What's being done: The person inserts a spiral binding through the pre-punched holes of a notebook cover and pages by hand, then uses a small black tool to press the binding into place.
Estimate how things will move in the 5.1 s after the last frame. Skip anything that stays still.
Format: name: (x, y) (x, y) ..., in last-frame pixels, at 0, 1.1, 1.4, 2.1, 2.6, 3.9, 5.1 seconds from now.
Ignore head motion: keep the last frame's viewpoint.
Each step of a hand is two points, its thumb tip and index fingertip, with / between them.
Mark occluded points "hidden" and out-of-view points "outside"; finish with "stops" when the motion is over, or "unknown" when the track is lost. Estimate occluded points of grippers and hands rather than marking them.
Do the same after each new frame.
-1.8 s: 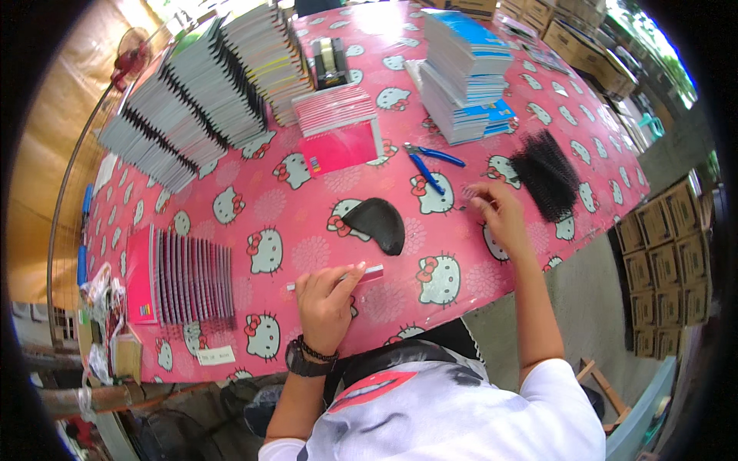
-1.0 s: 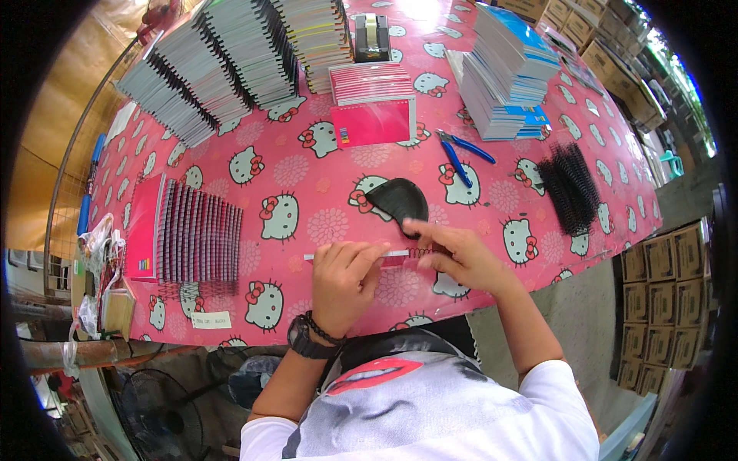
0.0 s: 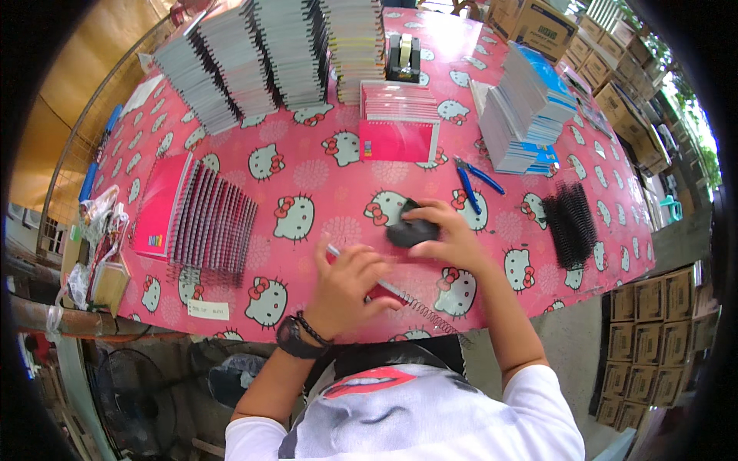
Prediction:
pink notebook: (369, 280) (373, 281) (379, 282) (379, 279) (363, 280) (156, 204) (156, 204)
pink notebook: (398, 141) (398, 141) (398, 141) (398, 141) (398, 141) (389, 141) (356, 284)
black curved pressing tool: (412, 228) (406, 278) (379, 247) (402, 230) stops
black spiral coil: (424, 310) (390, 284) (381, 276) (377, 258) (355, 268) (186, 208) hidden
left hand: (394, 298)/(383, 275) (368, 286)/(345, 266) (371, 287)/(347, 267) (372, 269)/(366, 257) (363, 272)/(355, 259) (84, 343)/(76, 313) (345, 291)/(328, 274)
right hand: (409, 256)/(412, 219) (436, 290)/(400, 274) (380, 271)/(382, 243) (376, 272)/(378, 251) (367, 273)/(364, 259) (381, 130)/(384, 110) (379, 267)/(381, 255)

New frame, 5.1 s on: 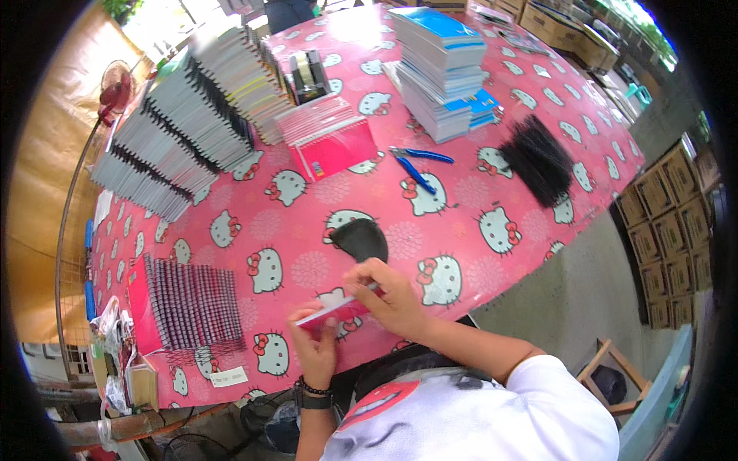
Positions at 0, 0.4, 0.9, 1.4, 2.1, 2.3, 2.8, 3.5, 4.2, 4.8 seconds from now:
black curved pressing tool: (362, 240) (362, 240) (362, 240) (362, 240) (362, 240) (362, 240) (362, 240) (374, 254) (387, 295) (366, 286)
black spiral coil: hidden hidden (444, 195) (399, 277) (395, 289) (394, 292) (393, 303) (403, 297) (396, 321) (353, 313)
left hand: (333, 318)/(313, 309) (342, 316)/(357, 292) (344, 309)/(347, 283) (359, 307)/(357, 294) (364, 309)/(358, 299) (364, 310)/(359, 299) (381, 311)/(371, 295) (369, 312)/(357, 303) (372, 319)/(349, 295) (344, 316)/(322, 308)
right hand: (351, 288)/(348, 276) (518, 166)/(523, 155) (457, 209)/(441, 173) (403, 282)/(392, 274) (401, 289)/(391, 281) (400, 289)/(390, 284) (394, 305)/(367, 275) (389, 277)/(369, 238) (397, 311)/(387, 275) (393, 319)/(367, 288)

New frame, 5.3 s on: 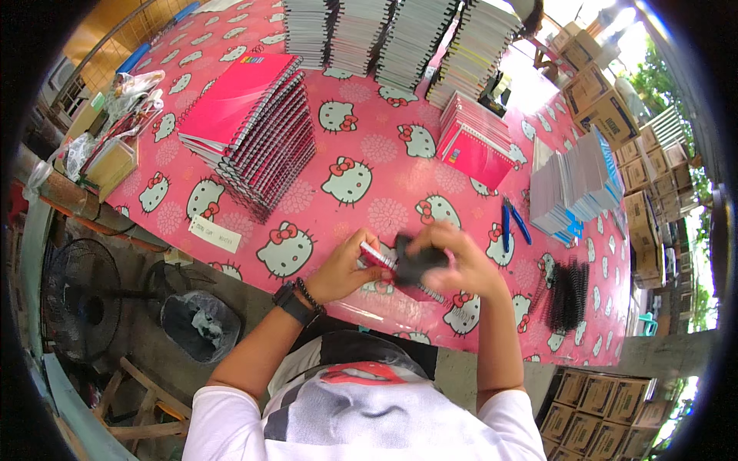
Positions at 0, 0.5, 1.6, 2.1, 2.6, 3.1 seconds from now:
pink notebook: (394, 272) (406, 277) (227, 206) (239, 87) (252, 80) (252, 80)
pink notebook: (477, 160) (477, 160) (477, 160) (477, 160) (488, 152) (380, 263)
black curved pressing tool: (417, 260) (434, 230) hidden (449, 241) stops
black spiral coil: (424, 288) (411, 274) hidden (224, 71) (226, 63) hidden
left hand: (387, 273)/(375, 252) (391, 274)/(380, 251) (289, 146)/(259, 55) (201, 100)/(204, 88) (170, 152)/(124, 126) (363, 264)/(363, 229)
right hand: (426, 283)/(423, 248) (429, 252)/(444, 220) (238, 129)/(239, 26) (259, 61)/(281, 45) (496, 143)/(505, 134) (425, 261)/(427, 249)

